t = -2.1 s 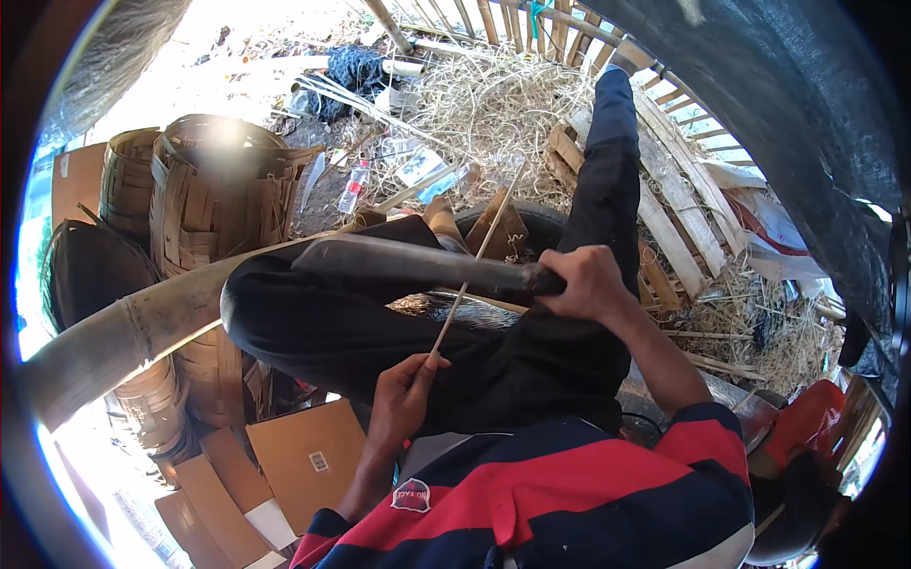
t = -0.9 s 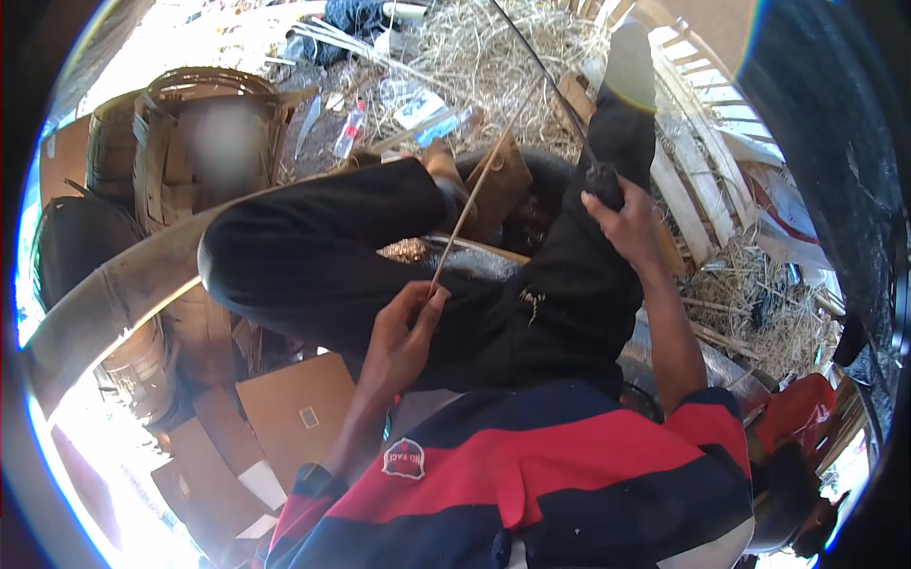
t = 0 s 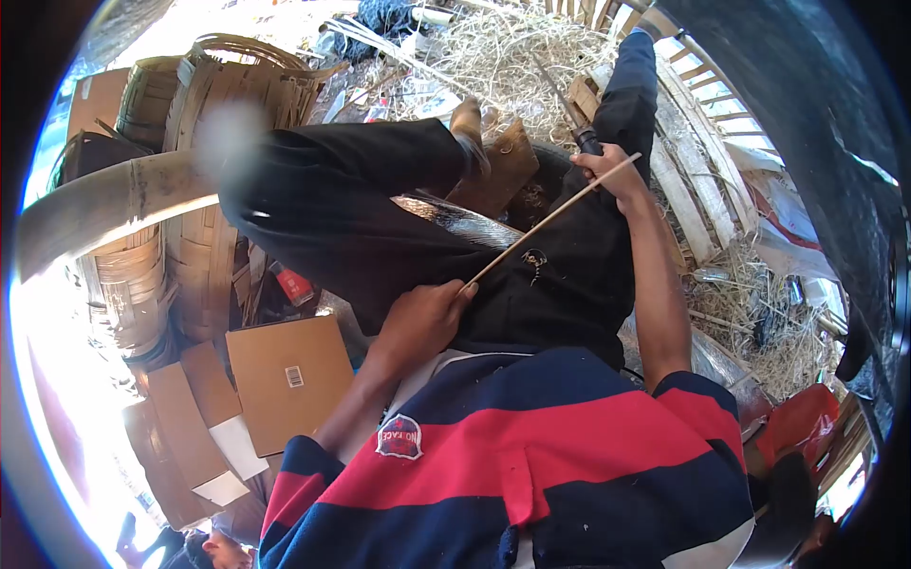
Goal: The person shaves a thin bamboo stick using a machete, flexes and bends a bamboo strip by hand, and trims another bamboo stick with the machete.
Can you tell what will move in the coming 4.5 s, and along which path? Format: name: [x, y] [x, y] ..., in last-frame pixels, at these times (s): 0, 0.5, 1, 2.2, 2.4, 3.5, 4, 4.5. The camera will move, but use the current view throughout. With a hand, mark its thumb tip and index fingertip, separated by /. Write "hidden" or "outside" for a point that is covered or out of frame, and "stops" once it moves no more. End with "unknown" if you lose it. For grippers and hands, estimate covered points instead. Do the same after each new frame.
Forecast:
machete with dark handle: [568, 108] [578, 115] [580, 129] [567, 131] [569, 132] [597, 125] [604, 128] [609, 120]
thin bamboo stick: [524, 239] [425, 250] [535, 182] [435, 140] [385, 114] [509, 213] [446, 179] [428, 105]
left hand: [473, 289]/[458, 305] [434, 247]/[455, 256] [547, 213]/[541, 205] [464, 146]/[449, 139] [434, 85]/[418, 82] [514, 217]/[489, 209] [510, 146]/[492, 122] [444, 94]/[437, 89]
right hand: [573, 155]/[587, 163] [578, 162]/[589, 173] [572, 163]/[584, 169] [566, 161]/[578, 168] [568, 165]/[580, 171] [595, 151]/[601, 163] [601, 150]/[605, 161] [607, 148]/[609, 159]

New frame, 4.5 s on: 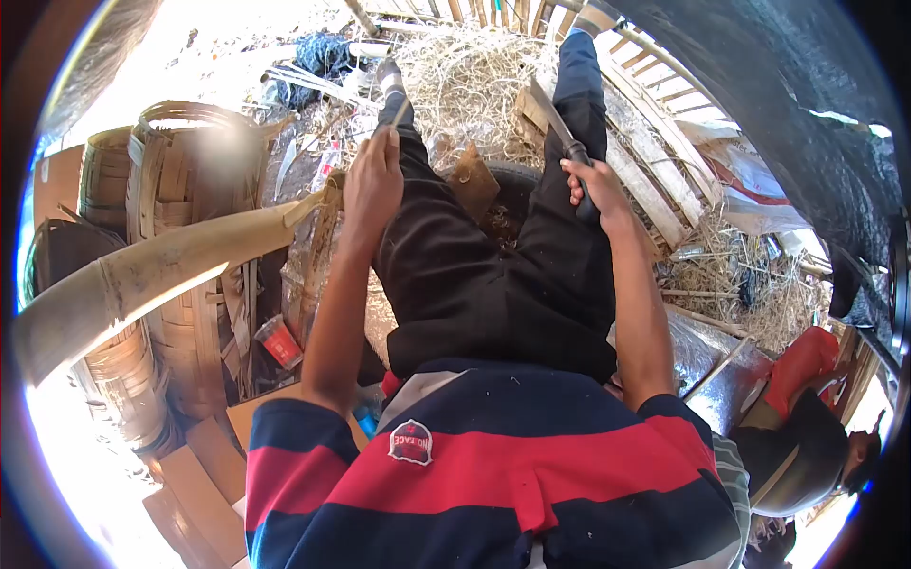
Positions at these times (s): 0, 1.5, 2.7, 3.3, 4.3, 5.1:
machete with dark handle: [562, 134] [370, 189] [397, 214] [503, 103] [412, 221] [401, 246]
thin bamboo stick: [382, 154] [453, 168] [454, 191] [434, 209] [477, 207] [463, 214]
left hand: [396, 140]/[388, 134] [432, 214]/[447, 231] [435, 234]/[444, 255] [417, 251]/[426, 272] [443, 272]/[447, 293] [448, 260]/[454, 284]
right hand: [565, 163]/[568, 173] [510, 228]/[508, 193] [520, 231]/[512, 201] [574, 181]/[583, 161] [542, 238]/[533, 209] [523, 253]/[518, 226]

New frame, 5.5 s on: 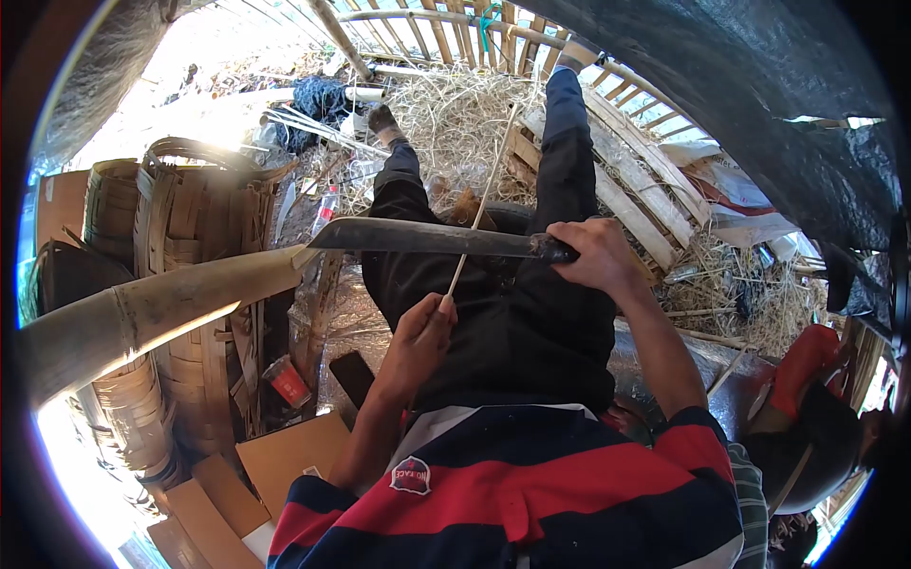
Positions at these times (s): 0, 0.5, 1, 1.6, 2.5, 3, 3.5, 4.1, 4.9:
machete with dark handle: [446, 239] [429, 265] [451, 236] [434, 258] [456, 224] [435, 268] [421, 295] [423, 284] [423, 287]
left hand: [448, 300]/[454, 324] [456, 303]/[460, 325] [447, 312]/[448, 324] [451, 304]/[450, 316] [439, 310]/[446, 330] [437, 308]/[447, 327] [440, 305]/[448, 324] [450, 307]/[458, 328] [451, 318]/[452, 333]
right hand: [551, 255]/[549, 233] [536, 279]/[533, 255] [557, 258]/[556, 235] [540, 277]/[537, 252] [554, 255]/[555, 230] [544, 277]/[540, 250] [532, 293]/[528, 270] [540, 285]/[536, 258] [535, 286]/[528, 263]

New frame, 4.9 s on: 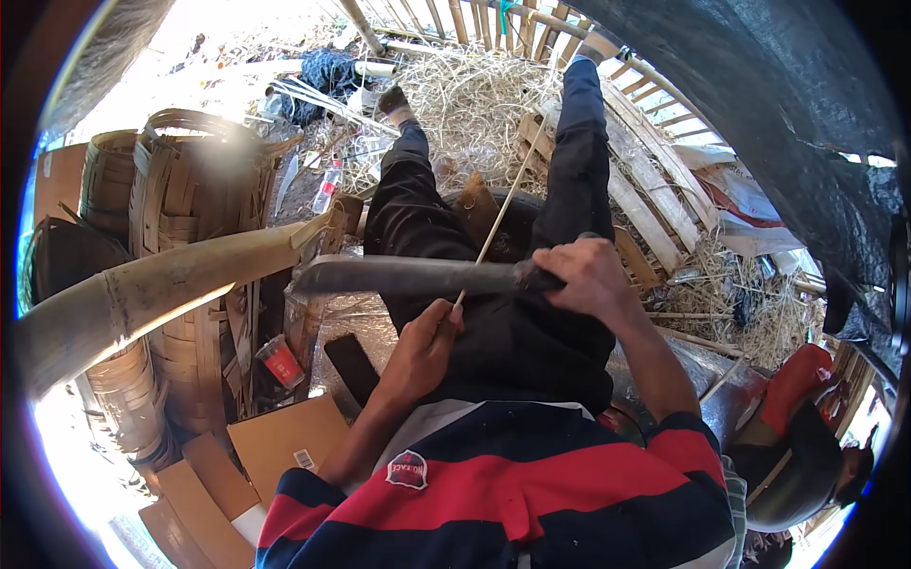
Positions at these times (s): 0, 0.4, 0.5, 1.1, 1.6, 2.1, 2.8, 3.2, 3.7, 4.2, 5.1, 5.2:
machete with dark handle: [427, 277] [461, 231] [428, 285] [443, 260] [485, 206] [468, 214] [453, 214] [470, 200] [482, 186] [436, 235] [434, 237] [472, 193]
thin bamboo stick: [478, 262] [478, 264] [478, 261] [483, 256] [470, 260] [464, 262] [463, 269] [470, 266] [468, 273] [467, 276] stops
left hand: [455, 313]/[454, 328] [461, 311]/[455, 317] [460, 307]/[454, 309] [460, 307]/[456, 316] [450, 312]/[446, 308] [447, 313]/[443, 309] [443, 324]/[439, 320] [450, 316]/[447, 317] [449, 322]/[446, 327] [449, 317]/[452, 335] stops
right hand: [543, 284]/[538, 260] [561, 272]/[563, 245] [543, 294]/[542, 268] [550, 288]/[554, 263] [578, 255]/[585, 236] [567, 252]/[572, 233] [555, 244]/[557, 225] [569, 249]/[573, 228] [572, 241]/[577, 217] [545, 253]/[548, 234] [544, 256]/[543, 235] [562, 242]/[563, 218]

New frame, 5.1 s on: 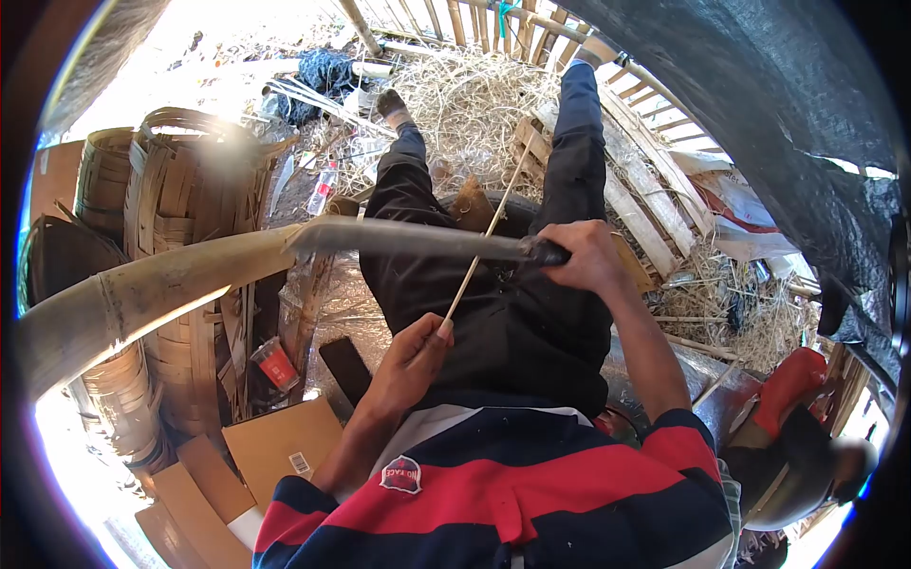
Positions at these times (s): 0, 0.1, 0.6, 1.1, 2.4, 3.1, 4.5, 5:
machete with dark handle: [431, 242] [469, 198] [432, 258] [432, 256] [459, 218] [466, 203] [550, 125] [542, 122]
thin bamboo stick: [463, 286] [463, 286] [463, 285] [468, 286] [469, 291] [466, 292] [433, 217] [441, 195]
left hand: [449, 327]/[451, 345] [446, 328]/[449, 346] [448, 322]/[451, 344] [446, 324]/[450, 344] [445, 329]/[449, 356] [446, 331]/[448, 354] [420, 241]/[425, 252] [442, 202]/[447, 208]
right hand: [541, 261]/[540, 241] [558, 248]/[560, 224] [544, 272]/[542, 251] [541, 277]/[542, 256] [558, 251]/[558, 230] [560, 239]/[561, 217] [570, 179]/[584, 173] [563, 177]/[582, 172]

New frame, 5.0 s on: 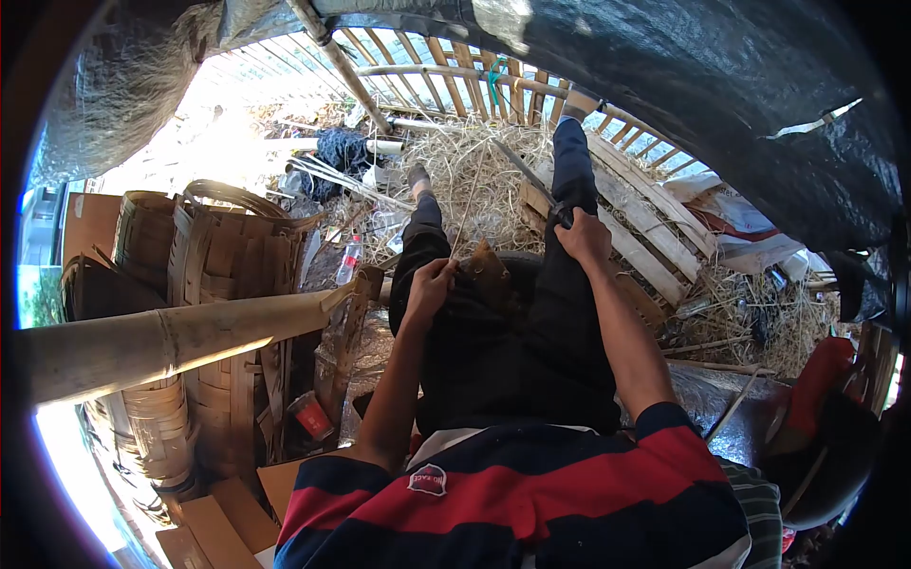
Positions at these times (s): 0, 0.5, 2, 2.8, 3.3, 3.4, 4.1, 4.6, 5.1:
machete with dark handle: [534, 181] [540, 182] [474, 234] [483, 222] [497, 199] [478, 229] [503, 203] [500, 209] [500, 219]
thin bamboo stick: [453, 256] [457, 254] [473, 259] [474, 260] [473, 261] [472, 257] [366, 180] [275, 74] [299, 56]
left hand: [454, 262]/[459, 267] [463, 257]/[465, 258] [469, 273]/[476, 270] [469, 277]/[478, 274] [467, 275]/[476, 274] [466, 272]/[476, 272] [368, 182]/[376, 184] [273, 69]/[288, 76] [307, 61]/[315, 69]
right hand: [558, 227]/[576, 220] [562, 229]/[578, 225] [541, 267]/[545, 246] [545, 257]/[551, 238] [548, 249]/[556, 233] [547, 263]/[552, 244] [545, 233]/[554, 226] [546, 240]/[551, 235] [544, 245]/[548, 239]

